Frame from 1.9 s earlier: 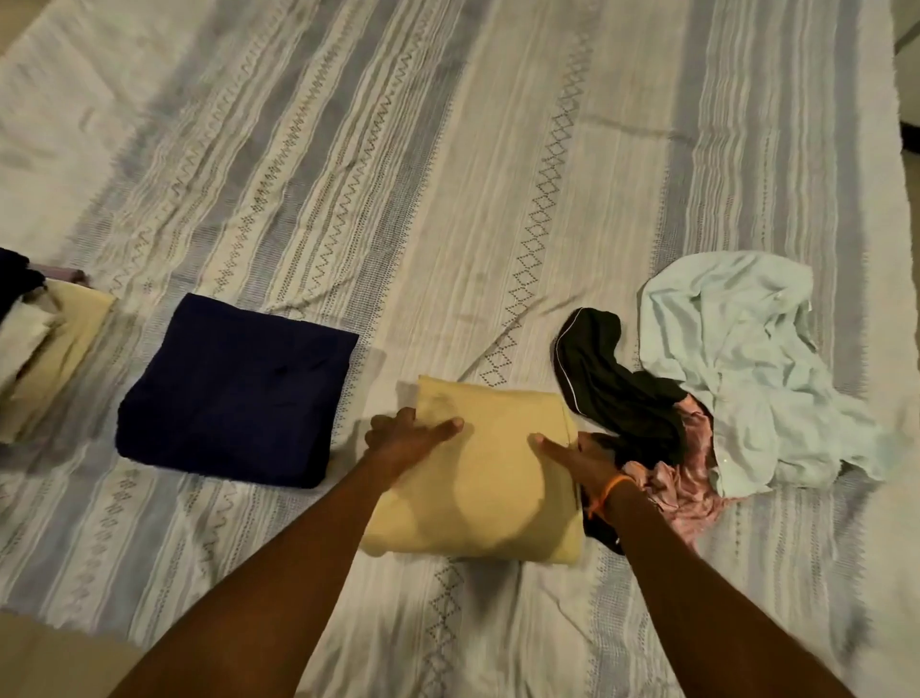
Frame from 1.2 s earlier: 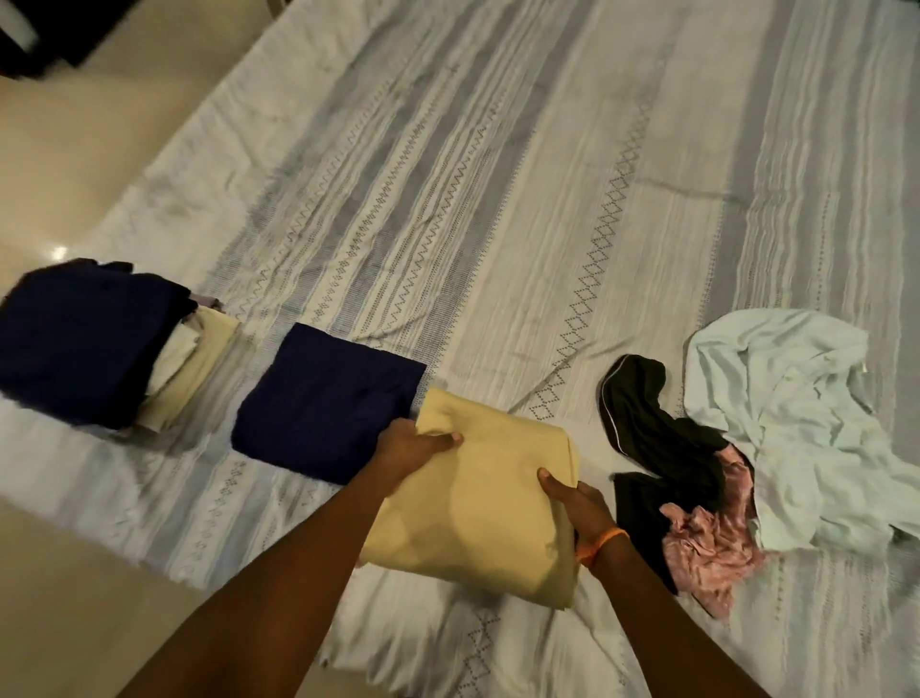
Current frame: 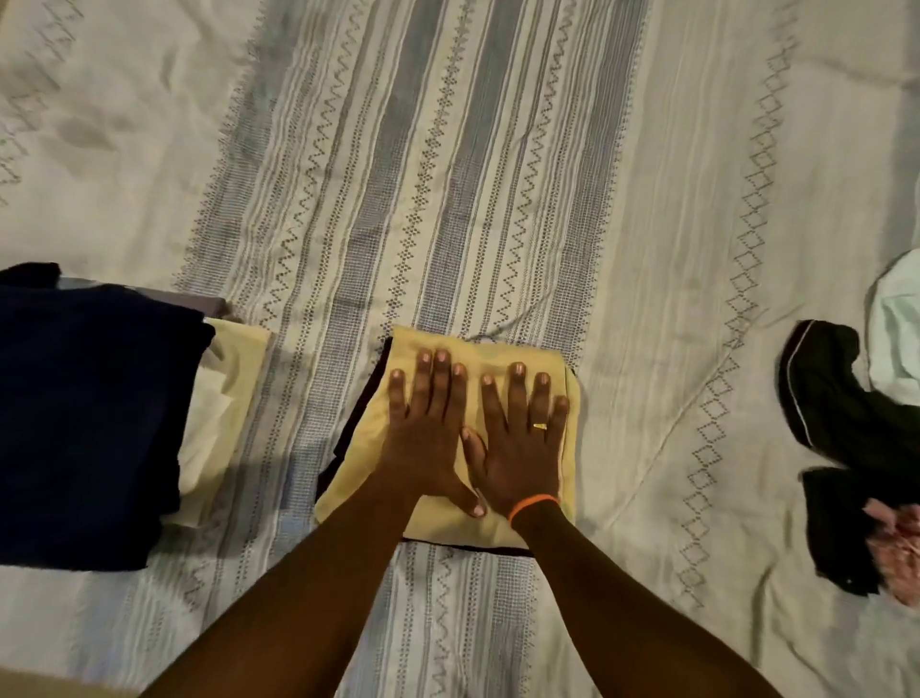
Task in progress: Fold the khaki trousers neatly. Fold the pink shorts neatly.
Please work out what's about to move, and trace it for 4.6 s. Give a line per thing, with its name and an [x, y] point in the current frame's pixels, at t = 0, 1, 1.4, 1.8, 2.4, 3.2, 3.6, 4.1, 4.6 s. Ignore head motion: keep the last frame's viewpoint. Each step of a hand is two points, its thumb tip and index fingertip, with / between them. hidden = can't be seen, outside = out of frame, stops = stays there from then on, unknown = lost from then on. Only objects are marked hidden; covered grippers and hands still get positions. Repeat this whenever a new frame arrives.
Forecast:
pink patterned shorts: [897, 550] [897, 550] outside outside outside outside hidden hidden outside
left hand: [491, 508]/[449, 372] [893, 647]/[790, 557] [876, 643]/[844, 603] outside unknown
right hand: [471, 430]/[493, 379] [882, 577]/[919, 548] outside outside unknown

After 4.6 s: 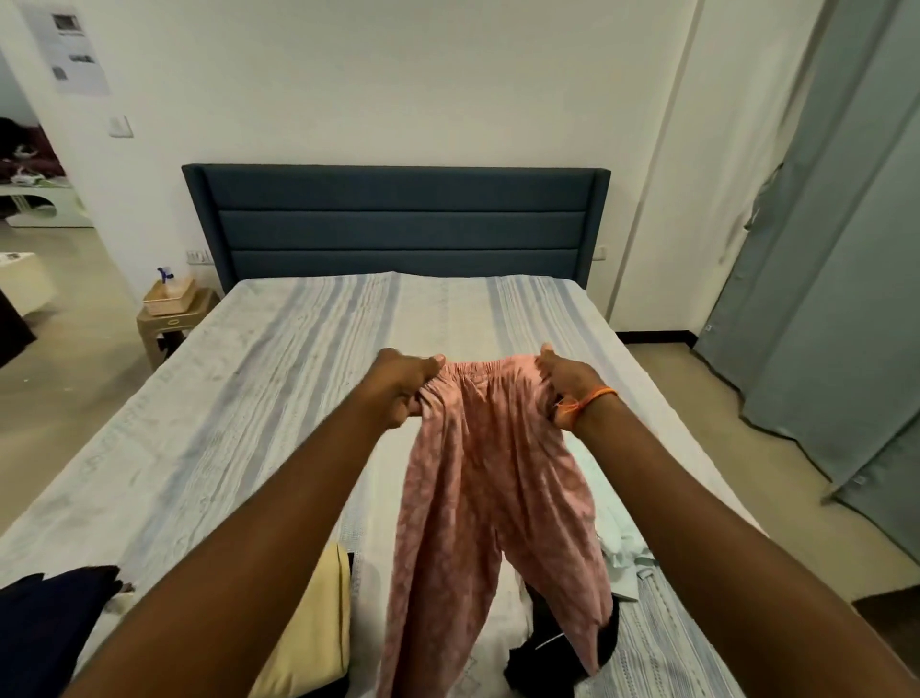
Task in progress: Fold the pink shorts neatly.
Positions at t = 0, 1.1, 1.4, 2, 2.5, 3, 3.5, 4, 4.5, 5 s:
pink patterned shorts: [489, 489] [474, 520] [434, 570] [417, 606] [414, 602] [415, 616] [416, 614] [416, 599] [433, 600] [435, 609]
left hand: [451, 370]/[445, 381] [443, 439]/[451, 436] [413, 460]/[417, 450] [394, 511]/[378, 500] [392, 680]/[397, 659] outside outside [415, 668]/[430, 670] [448, 688]/[441, 689] outside
right hand: [528, 346]/[520, 375] [503, 410]/[485, 411] [462, 442]/[460, 445] [443, 507]/[449, 505] [439, 646]/[441, 640] [439, 666]/[451, 665] outside [450, 638]/[433, 656] [498, 649]/[503, 666] outside

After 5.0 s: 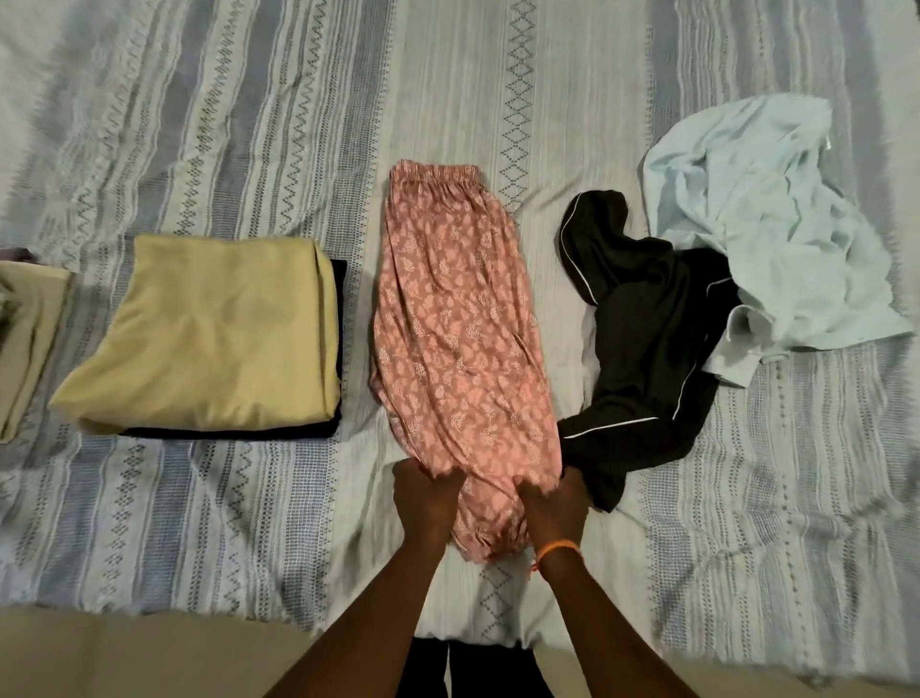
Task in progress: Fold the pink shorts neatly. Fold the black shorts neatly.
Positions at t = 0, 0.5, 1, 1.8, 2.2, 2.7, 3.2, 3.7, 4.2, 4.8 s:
pink patterned shorts: [463, 353] [451, 386] [447, 349] [448, 324] [450, 364] [444, 304] [449, 295] [441, 298] stops
black shorts with white piping: [647, 343] [647, 343] [647, 343] [647, 343] [647, 343] [647, 343] [647, 343] [647, 343] [636, 323] [626, 564]
left hand: [462, 464]/[443, 474] [418, 516]/[412, 511] [414, 449]/[426, 455] [394, 412]/[388, 430] [398, 437]/[392, 446] [395, 232]/[351, 227] [386, 243]/[376, 226] [507, 389]/[508, 356] [574, 357]/[570, 373] [792, 634]/[850, 640]
right hand: [517, 479]/[545, 469] [491, 523]/[498, 538] [520, 450]/[509, 454] [512, 440]/[517, 438] [540, 447]/[547, 445] [512, 224]/[523, 254] [509, 253]/[518, 266] [627, 394]/[664, 375] [639, 381]/[634, 366] [880, 581]/[730, 557]

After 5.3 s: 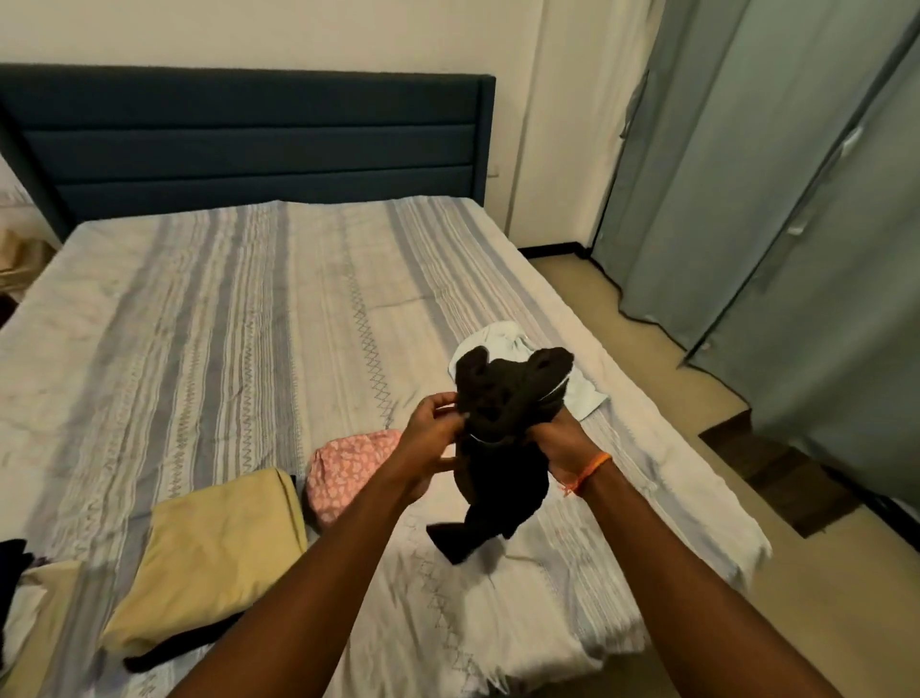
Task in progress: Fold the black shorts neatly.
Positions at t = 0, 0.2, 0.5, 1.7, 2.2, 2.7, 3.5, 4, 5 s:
black shorts with white piping: [502, 446] [523, 440] [569, 427] [590, 434] [583, 417] [578, 431] [596, 425] [579, 390] [580, 402]
left hand: [469, 412]/[471, 404] [521, 393]/[531, 395] [562, 385]/[563, 381] [535, 276]/[546, 277] [472, 307]/[471, 308] [498, 300]/[510, 287] [514, 329]/[477, 321] [501, 280]/[497, 266] [634, 271]/[635, 278]
right hand: [511, 426]/[501, 390] [527, 431]/[516, 394] [630, 381]/[608, 363] [750, 365]/[731, 369] [755, 346]/[731, 337] [735, 355]/[739, 365] [782, 329]/[760, 308] [760, 306]/[750, 304] [646, 260]/[636, 253]

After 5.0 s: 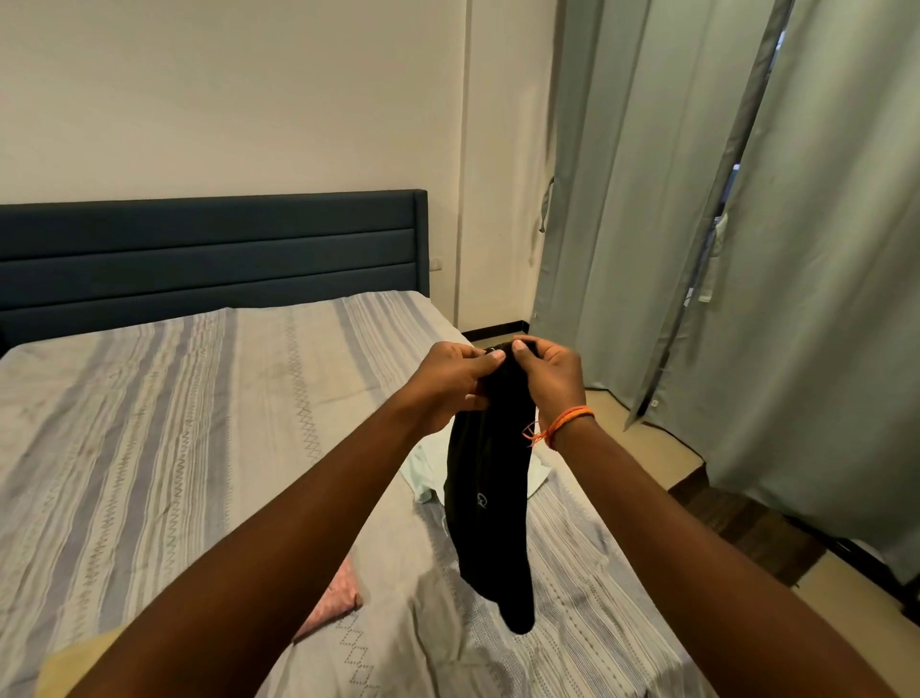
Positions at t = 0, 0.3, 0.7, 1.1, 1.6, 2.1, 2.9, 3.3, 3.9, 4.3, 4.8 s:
black shorts with white piping: [489, 482] [505, 485] [505, 493] [509, 489] [465, 525] [422, 525] [435, 592] [402, 578] [420, 643] [416, 639] [407, 600]
left hand: [498, 359]/[504, 364] [493, 355]/[489, 361] [480, 375]/[476, 357] [480, 444]/[464, 402] [414, 390]/[397, 413] [394, 462]/[393, 440] [387, 498]/[381, 492] [361, 515]/[365, 510] [379, 693]/[386, 653] [375, 606]/[375, 585] [360, 584]/[367, 576]
right hand: [514, 347]/[508, 342] [489, 352]/[486, 343] [519, 352]/[503, 340] [529, 345]/[511, 343] [515, 369]/[505, 377] [488, 422]/[475, 429] [444, 452]/[447, 462] [419, 481]/[418, 479] [471, 654]/[455, 648] [425, 591]/[422, 562] [444, 559]/[434, 543]

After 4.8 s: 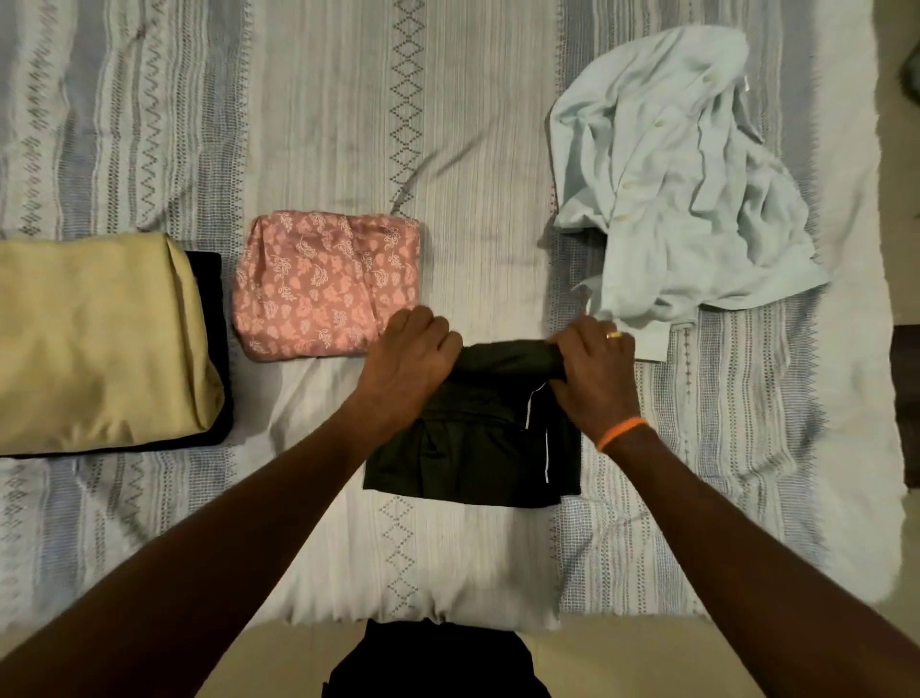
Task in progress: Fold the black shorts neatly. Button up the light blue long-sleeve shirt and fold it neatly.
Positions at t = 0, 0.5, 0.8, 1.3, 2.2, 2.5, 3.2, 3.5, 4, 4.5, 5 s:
black shorts with white piping: [482, 423] [481, 442] [479, 446] [456, 421] [338, 277] stops
light blue long-sleeve shirt: [678, 184] [678, 184] [678, 184] [678, 184] [678, 184] [678, 184] [732, 184] [856, 235] [903, 372] outside outside
left hand: [418, 355]/[432, 350] [401, 498]/[423, 459] [418, 432]/[381, 417] [398, 383]/[388, 363] [345, 281]/[299, 245] [345, 273]/[294, 235] [557, 367]/[556, 364] [822, 373]/[786, 383] [860, 536]/[871, 537] [896, 610]/[823, 551] outside
right hand: [562, 374]/[560, 346] [551, 508]/[537, 478] [541, 445]/[572, 439] [496, 401]/[511, 381] [361, 273]/[384, 232] [367, 264]/[393, 218] [693, 309]/[694, 316] [836, 424]/[842, 442] [897, 422]/[851, 413] outside outside

